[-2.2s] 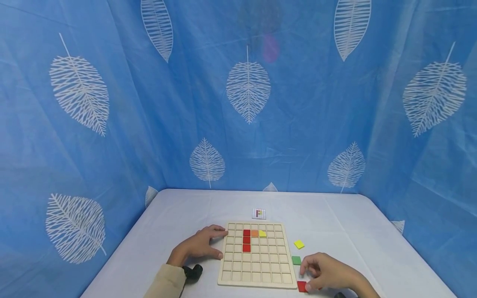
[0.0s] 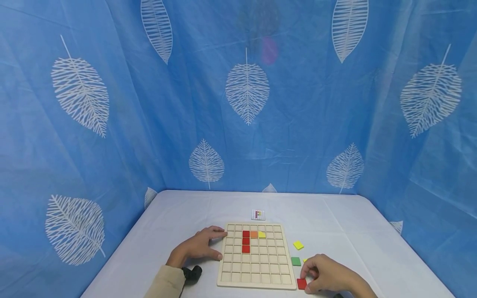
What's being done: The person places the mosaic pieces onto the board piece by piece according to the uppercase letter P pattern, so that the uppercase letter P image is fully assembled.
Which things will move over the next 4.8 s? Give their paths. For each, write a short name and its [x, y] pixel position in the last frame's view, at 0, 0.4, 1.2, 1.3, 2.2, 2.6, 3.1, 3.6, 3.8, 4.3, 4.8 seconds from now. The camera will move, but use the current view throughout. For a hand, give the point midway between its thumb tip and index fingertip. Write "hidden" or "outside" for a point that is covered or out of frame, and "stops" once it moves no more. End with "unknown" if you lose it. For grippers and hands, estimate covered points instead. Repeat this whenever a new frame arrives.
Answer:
red square tile: [302, 284] [303, 282] [301, 273] [300, 271] [290, 246] [276, 234] [261, 222] [254, 223] [252, 224] [249, 231] [248, 237]
right hand: [306, 288] [307, 284] [304, 275] [304, 273] [293, 248] [279, 236] [265, 226] [257, 226] [254, 227] [251, 234] [250, 241]

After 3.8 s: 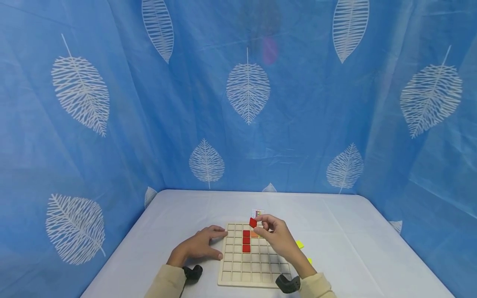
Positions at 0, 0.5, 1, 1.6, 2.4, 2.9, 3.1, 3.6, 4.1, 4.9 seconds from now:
red square tile: [253, 223] [249, 230] [249, 236] [247, 244] [245, 254] stops
right hand: [255, 226] [251, 233] [250, 240] [249, 247] [247, 256] [248, 259] stops

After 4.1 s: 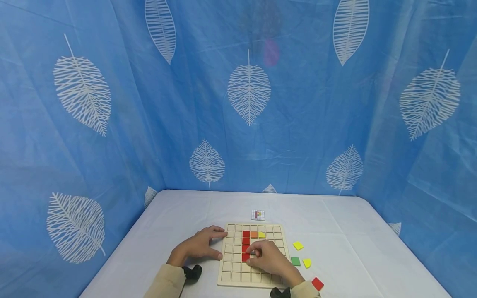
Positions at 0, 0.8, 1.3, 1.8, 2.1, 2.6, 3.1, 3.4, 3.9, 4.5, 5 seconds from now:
right hand: [247, 261] [247, 260] [246, 260] [246, 256] [252, 250] [268, 234] [289, 225] [299, 229] [309, 243] [318, 272] [319, 282]

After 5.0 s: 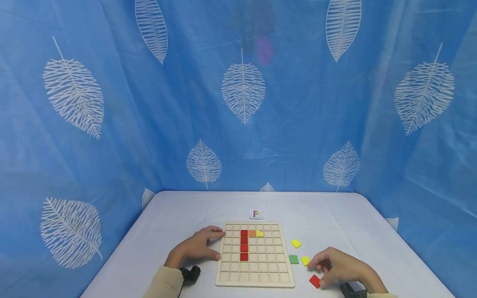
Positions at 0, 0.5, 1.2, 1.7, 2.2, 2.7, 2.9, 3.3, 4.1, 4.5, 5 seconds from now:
red square tile: [315, 281] [315, 281] [314, 281] [314, 280] [304, 260] [288, 248] [282, 243] [271, 240] [258, 241] [253, 246] [248, 249]
right hand: [317, 279] [317, 282] [319, 284] [318, 283] [309, 264] [291, 251] [285, 247] [274, 243] [260, 245] [255, 249] [249, 253]

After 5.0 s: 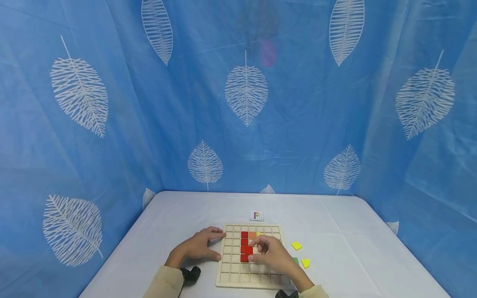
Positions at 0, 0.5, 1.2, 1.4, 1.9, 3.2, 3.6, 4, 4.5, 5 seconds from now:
red square tile: [249, 250] [245, 257] [245, 263] [245, 263] [245, 264] stops
right hand: [250, 254] [247, 261] [247, 267] [246, 269] [246, 269] [245, 272] [245, 272] [245, 271] [245, 269] [248, 261]

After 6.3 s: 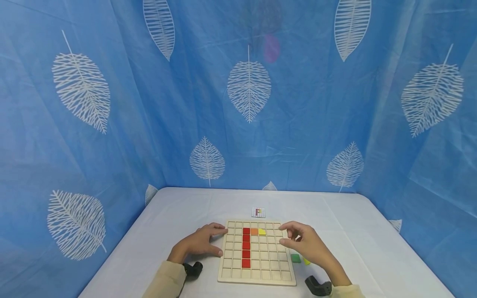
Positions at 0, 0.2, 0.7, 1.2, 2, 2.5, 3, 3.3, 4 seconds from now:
right hand: [281, 237] [287, 235] [294, 235] [297, 238] [297, 249] [296, 256] [296, 261] stops

